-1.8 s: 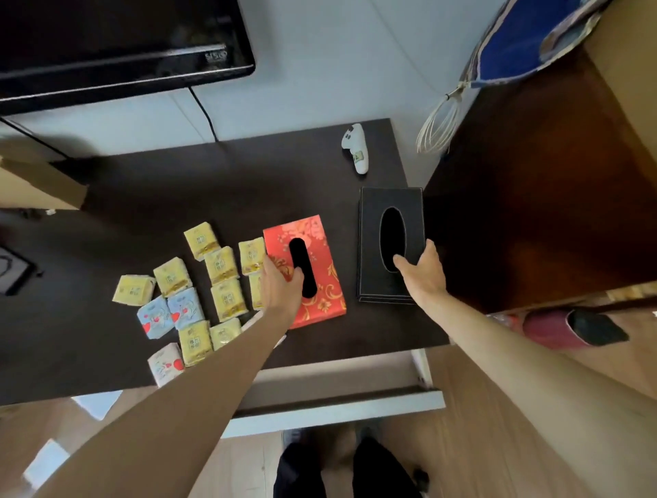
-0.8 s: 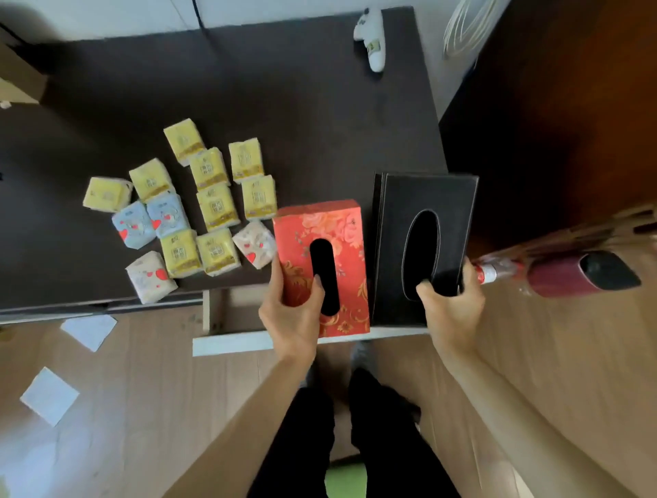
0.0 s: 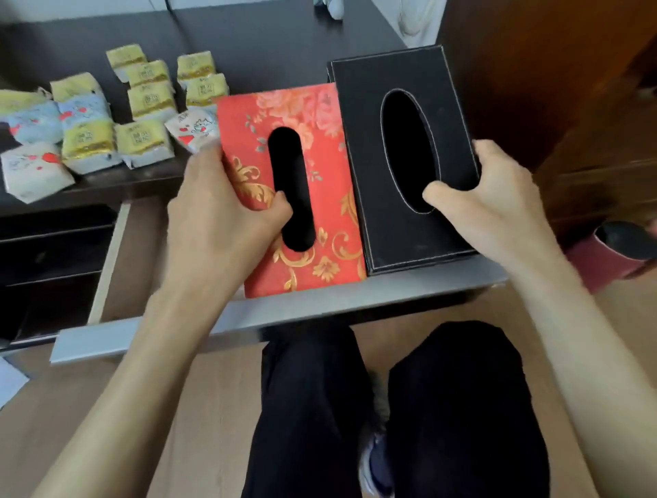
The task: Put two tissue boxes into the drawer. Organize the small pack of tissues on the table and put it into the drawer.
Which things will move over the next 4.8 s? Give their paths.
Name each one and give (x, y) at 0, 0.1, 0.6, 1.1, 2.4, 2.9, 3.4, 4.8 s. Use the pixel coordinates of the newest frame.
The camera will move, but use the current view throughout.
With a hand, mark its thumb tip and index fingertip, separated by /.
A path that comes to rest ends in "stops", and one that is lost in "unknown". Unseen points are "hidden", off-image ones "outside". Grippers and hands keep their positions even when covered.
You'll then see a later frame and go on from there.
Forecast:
red floral tissue box: (292, 189) (293, 200) (307, 286) (314, 320) (330, 322) (304, 284) stops
black leather tissue box: (407, 158) (409, 168) (434, 242) (417, 285) (433, 289) (395, 242) stops
yellow tissue pack: (149, 75) (149, 75) (149, 75) (149, 75) (149, 75) (149, 75) (153, 73) (182, 95)
yellow tissue pack: (195, 67) (195, 67) (195, 67) (195, 67) (195, 67) (195, 67) (190, 67) (280, 110)
left hand: (283, 193)/(249, 162) (287, 205)/(251, 180) (297, 268)/(251, 245) (305, 285)/(256, 275) (325, 262)/(330, 241) (135, 116)/(151, 107) (141, 72)/(149, 82) (194, 133)/(188, 78)
right hand: (428, 187)/(443, 167) (429, 194)/(449, 173) (448, 263)/(478, 247) (441, 291)/(473, 242) (412, 232)/(378, 192) (282, 127)/(248, 118) (188, 54)/(182, 45) (256, 132)/(289, 111)

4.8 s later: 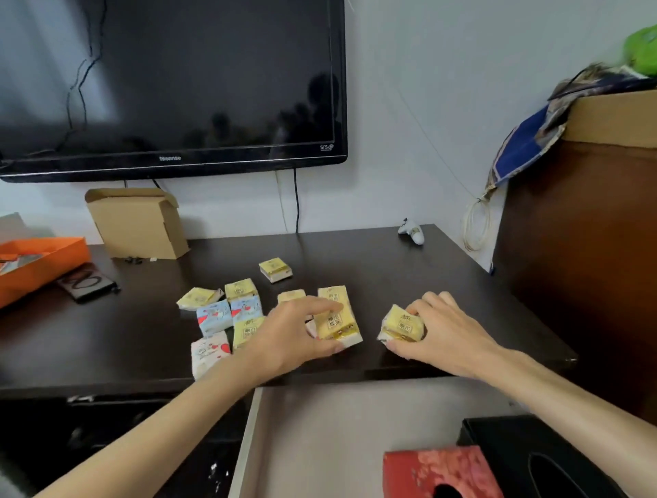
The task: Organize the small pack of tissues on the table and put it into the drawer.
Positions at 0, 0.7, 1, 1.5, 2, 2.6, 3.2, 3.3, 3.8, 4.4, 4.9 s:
yellow tissue pack: (336, 314) (313, 457) (313, 460) (314, 458) stops
yellow tissue pack: (401, 325) (347, 452) (345, 460) (342, 453) (347, 455) stops
yellow tissue pack: (247, 333) (247, 333) (247, 333) (247, 333) (253, 333) (265, 344) outside outside outside outside outside
yellow tissue pack: (288, 338) (288, 338) (288, 338) (288, 338) (286, 337) (297, 352) outside outside outside outside outside
left hand: (343, 345)/(340, 303) (320, 486)/(326, 427) (317, 488)/(319, 438) (322, 494)/(324, 430) (264, 350)/(261, 319) (274, 364)/(270, 338) outside/(315, 490) outside outside/(321, 492) outside/(322, 466) (322, 480)/(325, 442)
right hand: (385, 344)/(406, 325) (359, 490)/(361, 450) (358, 494)/(357, 450) (336, 495)/(350, 447) (286, 347)/(281, 327) (292, 377)/(298, 354) outside/(335, 487) outside outside/(336, 468) outside/(359, 476) (330, 468)/(336, 434)

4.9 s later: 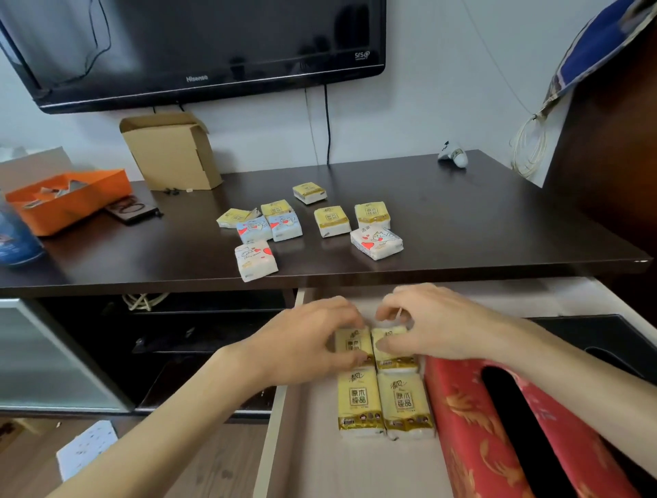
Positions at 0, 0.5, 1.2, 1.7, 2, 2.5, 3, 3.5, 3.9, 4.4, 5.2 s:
blue cartoon tissue pack: (254, 230) (254, 230) (254, 231) (256, 232) (258, 231) (307, 298) (362, 483) (355, 496) (364, 479) (362, 464) (362, 464)
blue cartoon tissue pack: (284, 226) (284, 226) (289, 231) (299, 230) (319, 230) (379, 334) (414, 481) (418, 493) (413, 486) (414, 464) (414, 464)
white cartoon tissue pack: (256, 260) (256, 260) (256, 260) (256, 260) (256, 260) (256, 260) (256, 260) (256, 260) (256, 260) (256, 260) (284, 268)
left hand: (368, 356)/(368, 329) (258, 221)/(260, 210) (257, 231)/(261, 219) (259, 240)/(257, 223) (260, 241)/(258, 221) (322, 332)/(328, 281) outside/(387, 440) (363, 497)/(369, 399) (368, 477)/(368, 407) (369, 420)/(364, 357) (292, 280)/(288, 260)
right hand: (375, 348)/(378, 325) (305, 227)/(297, 211) (289, 245)/(289, 231) (288, 251)/(301, 223) (305, 252)/(317, 216) (370, 371)/(374, 316) outside/(401, 441) (404, 491)/(389, 384) (416, 497)/(420, 427) (369, 405)/(395, 370) (377, 270)/(373, 261)

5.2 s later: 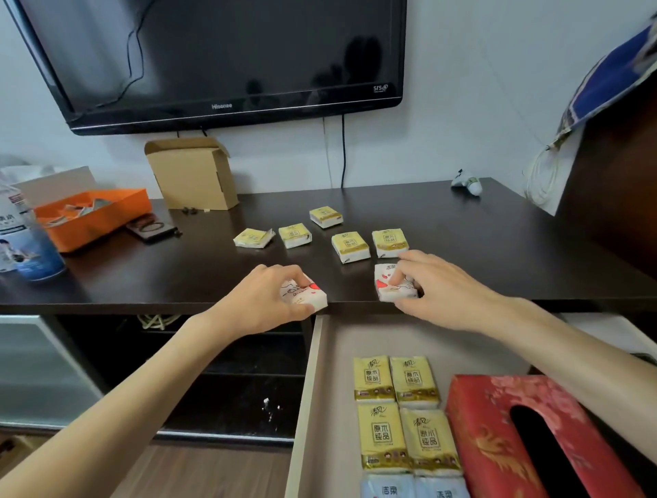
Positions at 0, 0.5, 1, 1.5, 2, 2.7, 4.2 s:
yellow tissue pack: (350, 246) (350, 246) (350, 246) (350, 246) (354, 243) (351, 245) (389, 430)
yellow tissue pack: (390, 242) (390, 242) (390, 242) (390, 242) (390, 239) (391, 243) (436, 434)
white cartoon tissue pack: (305, 295) (357, 334) (375, 371) stops
white cartoon tissue pack: (394, 282) (412, 321) (415, 368) stops
left hand: (313, 307)/(309, 286) (365, 363)/(369, 315) (382, 391)/(387, 343) (385, 387)/(386, 321) (368, 259)/(360, 228) (364, 261)/(350, 225) (392, 417)/(388, 384)
right hand: (399, 300)/(394, 290) (413, 348)/(408, 305) (421, 392)/(405, 344) (409, 385)/(403, 340) (391, 256)/(396, 226) (387, 262)/(393, 225) (413, 380)/(415, 390)

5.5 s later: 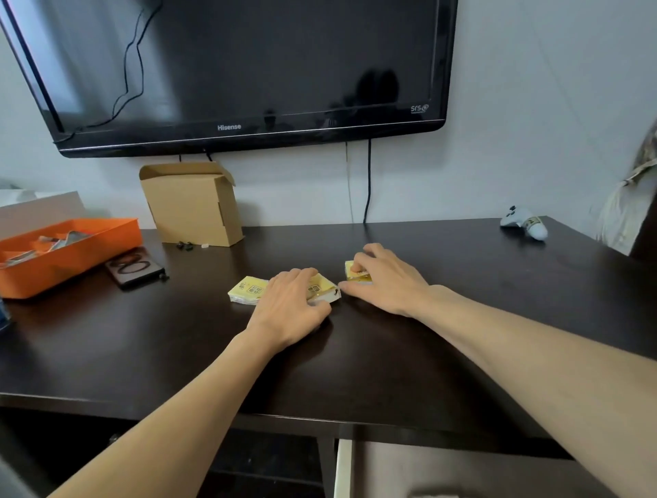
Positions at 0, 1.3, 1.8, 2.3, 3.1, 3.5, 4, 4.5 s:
yellow tissue pack: (319, 289) hidden outside hidden hidden hidden hidden hidden
yellow tissue pack: (359, 271) outside outside hidden hidden hidden hidden hidden

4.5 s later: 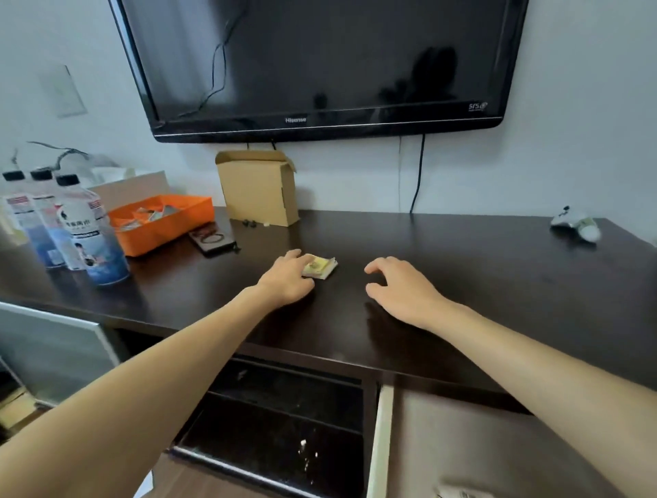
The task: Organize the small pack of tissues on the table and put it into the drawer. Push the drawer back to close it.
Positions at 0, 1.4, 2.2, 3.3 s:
drawer with silver front: (483, 452) (483, 452) (483, 452) outside
crumpled yellow tissue pack: (318, 267) (509, 479) outside outside
left hand: (309, 280)/(311, 260) outside outside outside/(421, 370)
right hand: (370, 282)/(365, 267) outside/(517, 470) outside outside

